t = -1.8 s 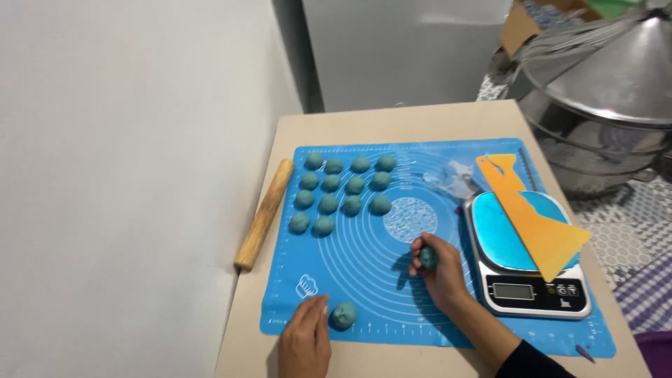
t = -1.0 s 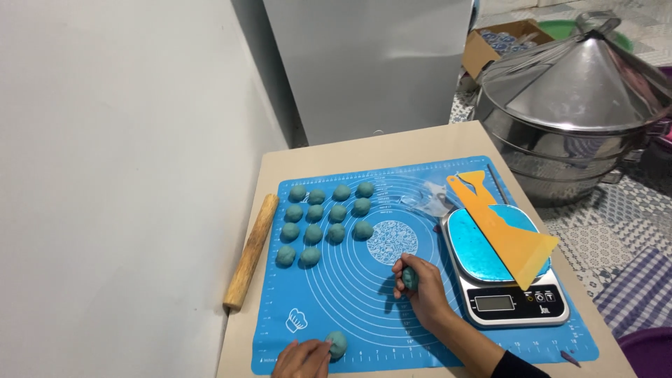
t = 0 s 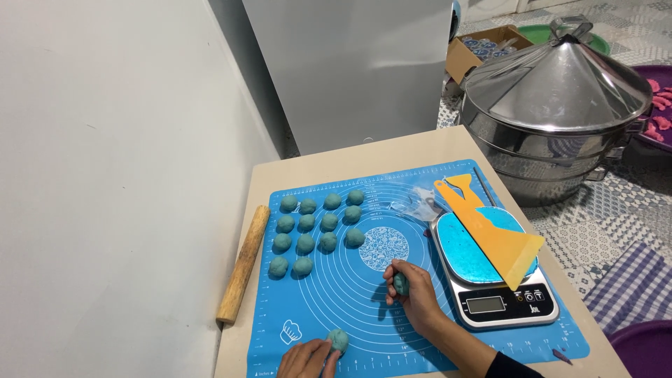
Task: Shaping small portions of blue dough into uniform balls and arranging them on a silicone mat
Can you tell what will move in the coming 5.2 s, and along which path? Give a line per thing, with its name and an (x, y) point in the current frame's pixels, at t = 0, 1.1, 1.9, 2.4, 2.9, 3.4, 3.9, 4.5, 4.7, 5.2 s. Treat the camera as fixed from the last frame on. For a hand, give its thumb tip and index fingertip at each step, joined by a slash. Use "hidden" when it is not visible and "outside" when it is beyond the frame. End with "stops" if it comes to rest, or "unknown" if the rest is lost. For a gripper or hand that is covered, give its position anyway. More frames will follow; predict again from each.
left hand: (339, 353)/(331, 342) (333, 348)/(332, 337) (334, 353)/(331, 335) (338, 343)/(332, 327) (338, 350)/(332, 335) (337, 343)/(335, 337) (336, 339)/(333, 330) (340, 349)/(325, 311) (343, 355)/(332, 324) (339, 342)/(337, 334)

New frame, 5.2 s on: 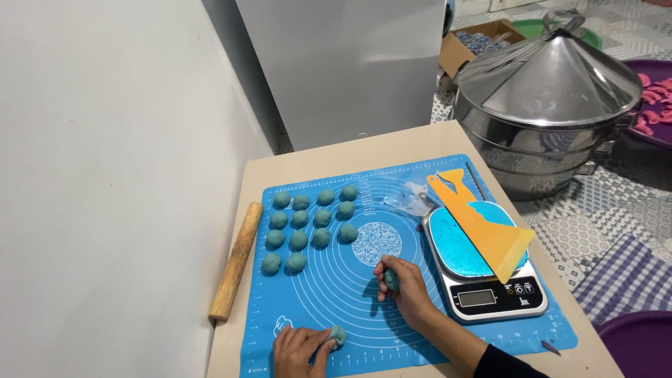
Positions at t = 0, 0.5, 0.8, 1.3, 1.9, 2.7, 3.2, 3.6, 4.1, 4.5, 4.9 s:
blue dough portion: (336, 337) (330, 341) (333, 335) (334, 333) (334, 332) (338, 339) (340, 341) (342, 363) (325, 302) (334, 279) (323, 275)
left hand: (333, 339)/(330, 330) (331, 344)/(326, 328) (334, 352)/(332, 324) (340, 342)/(333, 329) (343, 337)/(333, 308) (339, 336)/(335, 329) (340, 341)/(336, 335) (357, 361)/(346, 328) (344, 305)/(339, 289) (332, 281)/(338, 261) (322, 275)/(326, 257)

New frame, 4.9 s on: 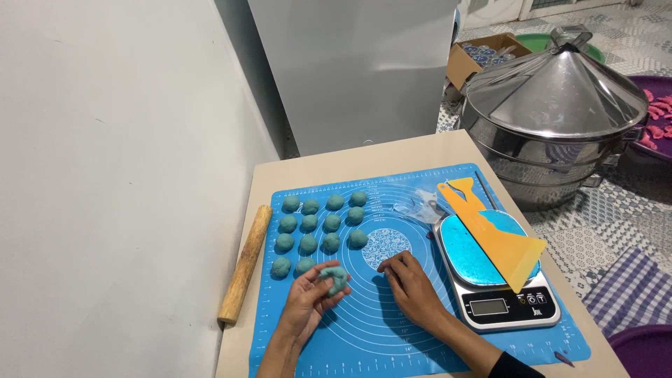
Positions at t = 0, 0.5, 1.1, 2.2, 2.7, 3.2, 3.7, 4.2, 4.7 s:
blue dough portion: (334, 279) (314, 275) (335, 287) (326, 297) (312, 302) (333, 288) (315, 301) (328, 283) hidden
left hand: (334, 279)/(337, 262) (313, 274)/(324, 263) (339, 281)/(348, 264) (327, 294)/(339, 274) (309, 277)/(318, 301) (323, 276)/(326, 268) (311, 264)/(320, 286) (335, 276)/(327, 267) (314, 266)/(309, 303)

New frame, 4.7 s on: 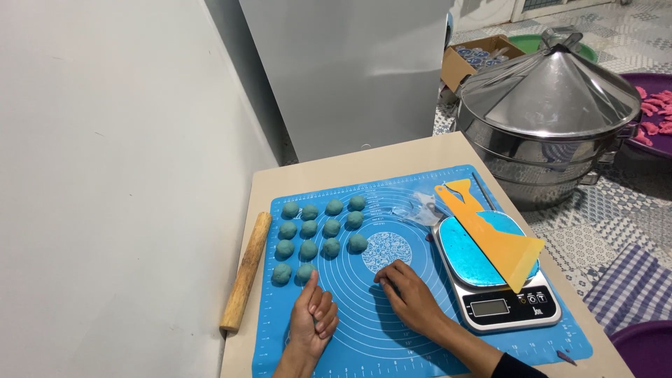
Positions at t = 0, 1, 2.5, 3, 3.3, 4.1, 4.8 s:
blue dough portion: hidden hidden hidden (295, 285) (298, 303) hidden hidden
left hand: (315, 272)/(311, 309) (324, 275)/(323, 307) (286, 268)/(293, 312) (281, 268)/(298, 267) (285, 268)/(296, 295) (369, 276)/(342, 251) (385, 322)/(363, 287)

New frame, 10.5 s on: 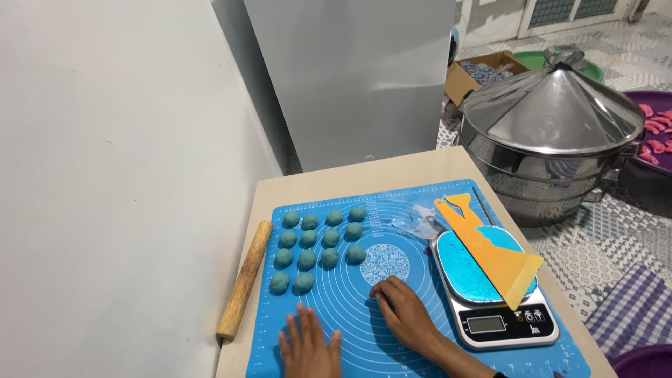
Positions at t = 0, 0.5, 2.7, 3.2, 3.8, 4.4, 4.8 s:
blue dough portion: hidden hidden hidden hidden (333, 333) (326, 304) (328, 307)
left hand: (339, 333)/(309, 309) (319, 365)/(305, 352) unknown

